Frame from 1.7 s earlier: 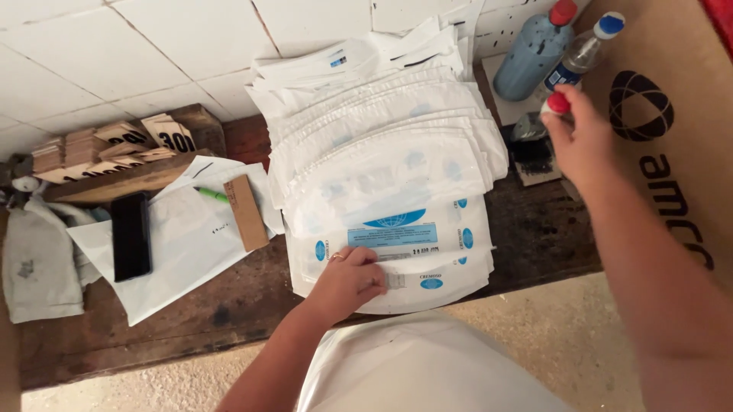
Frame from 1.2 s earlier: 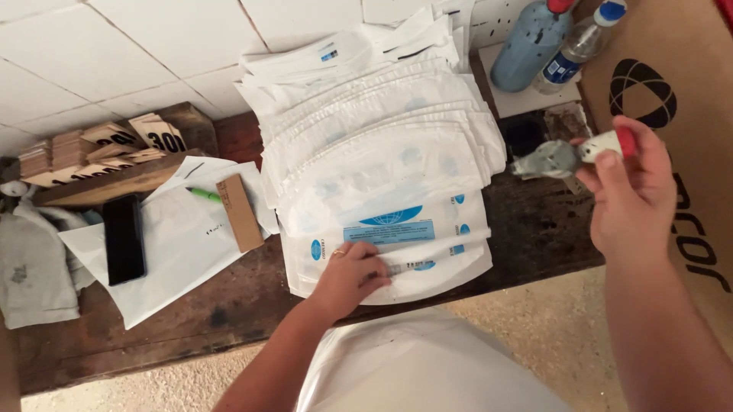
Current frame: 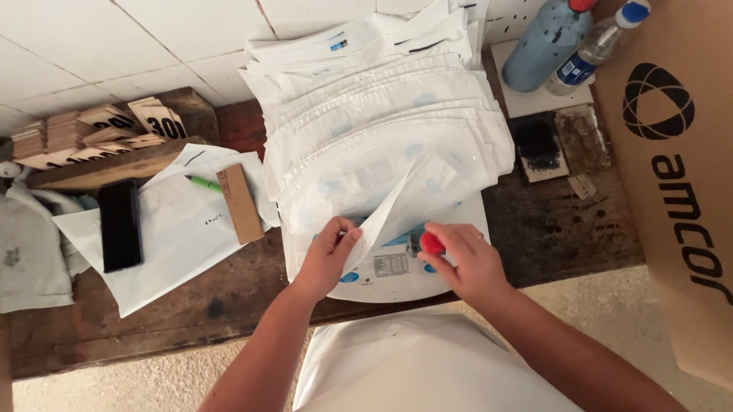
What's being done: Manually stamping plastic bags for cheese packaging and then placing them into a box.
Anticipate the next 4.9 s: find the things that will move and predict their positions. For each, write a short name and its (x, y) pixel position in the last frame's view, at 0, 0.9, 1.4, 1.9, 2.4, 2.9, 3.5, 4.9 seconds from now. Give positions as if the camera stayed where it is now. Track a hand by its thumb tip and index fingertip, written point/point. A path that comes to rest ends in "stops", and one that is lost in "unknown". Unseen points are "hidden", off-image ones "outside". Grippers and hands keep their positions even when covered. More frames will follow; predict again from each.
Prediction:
date stamp with red knob: (428, 241) (497, 196) (452, 250) (450, 208) (550, 121) (575, 103) (429, 246) (521, 223)
left hand: (354, 232)/(356, 241) (385, 270)/(384, 264) (364, 238)/(366, 243) (379, 298)/(392, 278) (379, 293)/(380, 277) (375, 265)/(371, 267) (369, 262)/(365, 254) (369, 273)/(377, 276)
right hand: (423, 253)/(427, 228) (541, 184)/(527, 171) (455, 264)/(465, 234) (458, 216)/(466, 186) (558, 123)/(567, 93) (595, 104)/(615, 74) (423, 254)/(424, 230) (548, 223)/(556, 196)

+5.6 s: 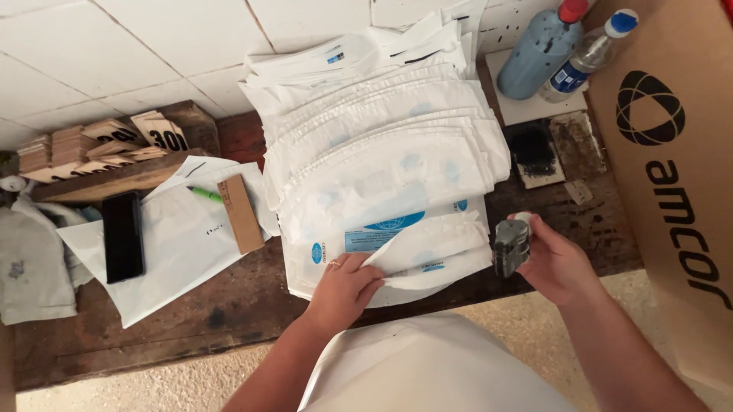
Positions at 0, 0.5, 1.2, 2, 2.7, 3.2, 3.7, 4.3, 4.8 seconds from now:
date stamp with red knob: (512, 241) (492, 230) (577, 127) (545, 126) (413, 242) (482, 210) (546, 185) (584, 135) (549, 116)
left hand: (380, 282)/(380, 278) (385, 276)/(383, 269) (360, 242)/(358, 244) (353, 251)/(358, 240) (347, 253)/(366, 244) (338, 266)/(364, 260) (364, 299)/(364, 262) (347, 254)/(345, 261) (347, 256)/(344, 263)
right hand: (536, 221)/(511, 219) (517, 205)/(490, 203) (592, 132)/(605, 98) (559, 127)/(574, 97) (411, 254)/(413, 229) (501, 207)/(507, 182) (570, 185)/(584, 165) (604, 136)/(620, 106) (561, 115)/(568, 86)

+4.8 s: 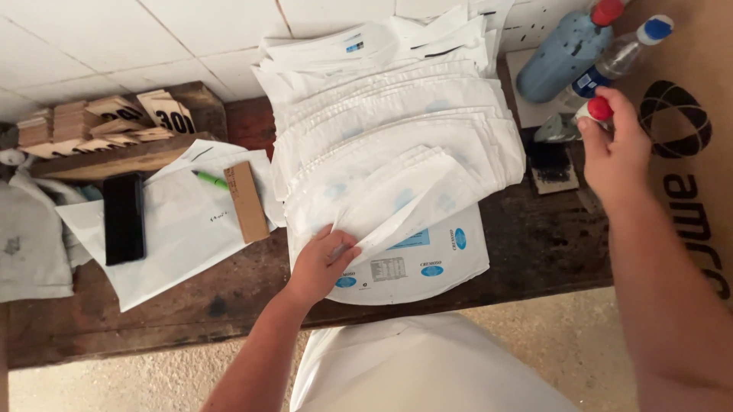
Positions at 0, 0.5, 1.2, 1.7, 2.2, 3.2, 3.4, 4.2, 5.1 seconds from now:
date stamp with red knob: (574, 121) (462, 229) (501, 217) (568, 224) (557, 223) (562, 223) (560, 224) (559, 223) (572, 228)
left hand: (354, 248)/(350, 256) (359, 249)/(352, 248) (361, 250)/(355, 250) (365, 244)/(349, 211) (352, 204)/(351, 209) (345, 192)/(339, 189) (355, 194)/(344, 181) (354, 182)/(352, 185) (358, 216)/(334, 177)
right hand: (587, 121)/(596, 92) (468, 235)/(473, 206) (516, 226)/(539, 199) (602, 225)/(600, 213) (592, 223)/(591, 210) (598, 222)/(593, 206) (597, 223)/(594, 207) (595, 222)/(594, 208) (610, 222)/(594, 207)

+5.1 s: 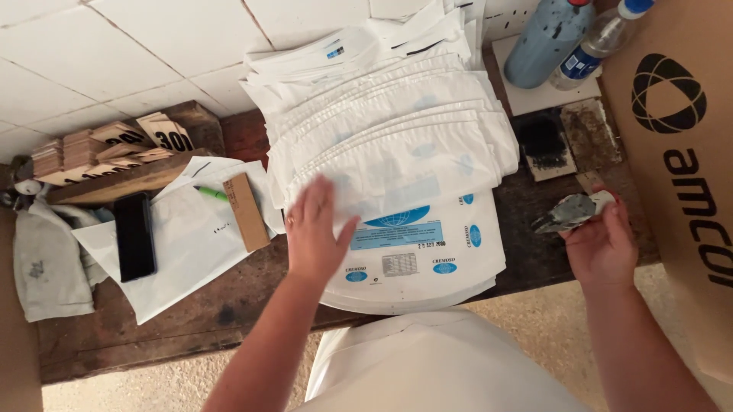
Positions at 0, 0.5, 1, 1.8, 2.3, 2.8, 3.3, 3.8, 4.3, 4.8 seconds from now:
date stamp with red knob: (574, 212) (569, 210) (568, 211) (578, 228) (576, 219) stops
left hand: (356, 218)/(329, 182) (379, 236)/(388, 222) (419, 263)/(455, 244) (403, 280)/(412, 270) (404, 286)/(421, 274) (404, 285)/(418, 276) (402, 285)/(418, 274) (404, 285)/(422, 272) (410, 294)/(422, 271) (371, 292)/(377, 270)
right hand: (612, 203)/(594, 188) (608, 203)/(592, 189) (607, 204)/(594, 188) (605, 215)/(609, 205) (437, 266)/(423, 260) (422, 261)/(413, 255) (431, 273)/(433, 272) (465, 247)/(476, 248) (454, 246)/(470, 239) (487, 265)/(482, 253)

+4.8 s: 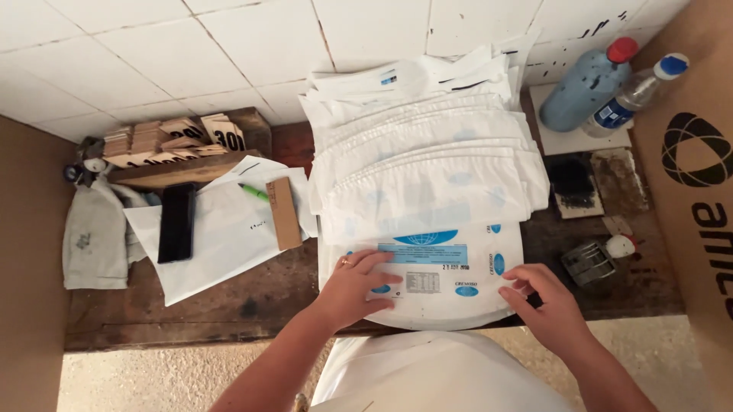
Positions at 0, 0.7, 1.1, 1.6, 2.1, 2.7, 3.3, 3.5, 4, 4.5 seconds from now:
single white bag with blue logo: hidden hidden hidden (431, 219) (418, 219) (418, 219) (419, 205) (423, 195) (566, 137) (428, 232)
left hand: (390, 304)/(398, 284) (387, 264)/(382, 248) (371, 230)/(345, 191) (367, 219)/(366, 223) (381, 246)/(387, 199) (400, 250)/(405, 231) (360, 229)/(393, 206) (376, 213)/(387, 191) (297, 201)/(356, 173) (400, 234)/(372, 198)
right hand: (507, 292)/(503, 280) (502, 228)/(506, 207) (494, 185)/(496, 183) (523, 240)/(521, 227) (437, 231)/(441, 207) (419, 253)/(420, 253) (446, 236)/(433, 236) (482, 228)/(451, 215) outside (517, 211)/(569, 121)

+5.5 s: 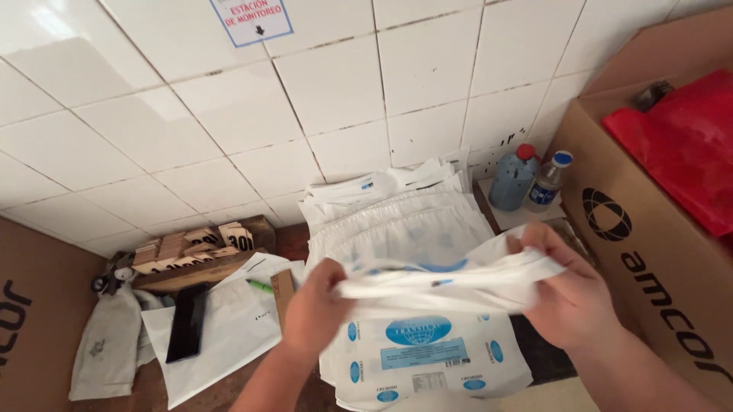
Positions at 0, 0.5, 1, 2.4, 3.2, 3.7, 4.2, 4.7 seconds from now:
stack of white printed cheese bags: (412, 269) (412, 269) (412, 269) (390, 252) (386, 226) (395, 218) (395, 221) (394, 259)
single white bag with blue logo: (441, 284) (365, 326) (259, 315) (258, 328) (281, 338) (272, 314) (238, 332) (254, 316)
left hand: (338, 302)/(337, 289) (262, 366)/(249, 355) (270, 377)/(245, 345) (286, 375)/(257, 346) (344, 331)/(323, 341) (330, 319)/(314, 328) (281, 325)/(287, 320) (323, 302)/(318, 276)
right hand: (534, 261)/(533, 256) (497, 269)/(488, 260) (501, 340)/(517, 322) (451, 339)/(453, 340) (425, 215)/(427, 217) (384, 280)/(376, 263) (389, 263)/(375, 248) (405, 321)/(393, 297)

